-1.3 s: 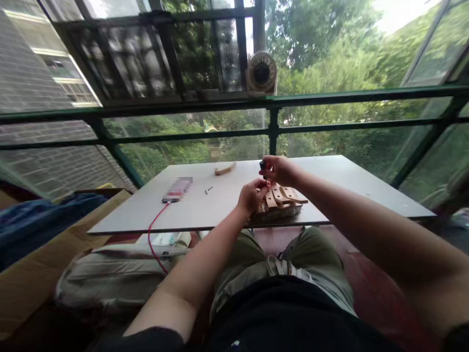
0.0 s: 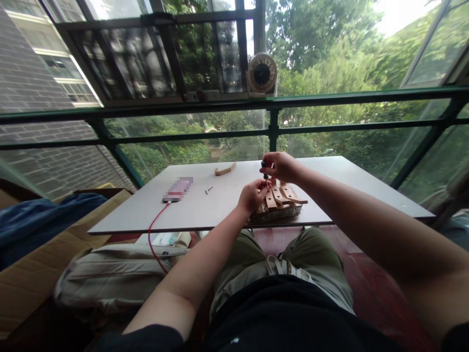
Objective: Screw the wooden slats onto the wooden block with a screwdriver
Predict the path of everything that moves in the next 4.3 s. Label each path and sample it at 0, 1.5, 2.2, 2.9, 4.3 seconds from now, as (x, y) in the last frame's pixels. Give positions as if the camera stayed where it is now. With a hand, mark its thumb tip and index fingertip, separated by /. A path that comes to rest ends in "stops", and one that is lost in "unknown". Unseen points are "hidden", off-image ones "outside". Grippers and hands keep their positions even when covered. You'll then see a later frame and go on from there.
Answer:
right hand: (261, 171)/(265, 169) (266, 166)/(265, 163) (267, 171)/(257, 164) stops

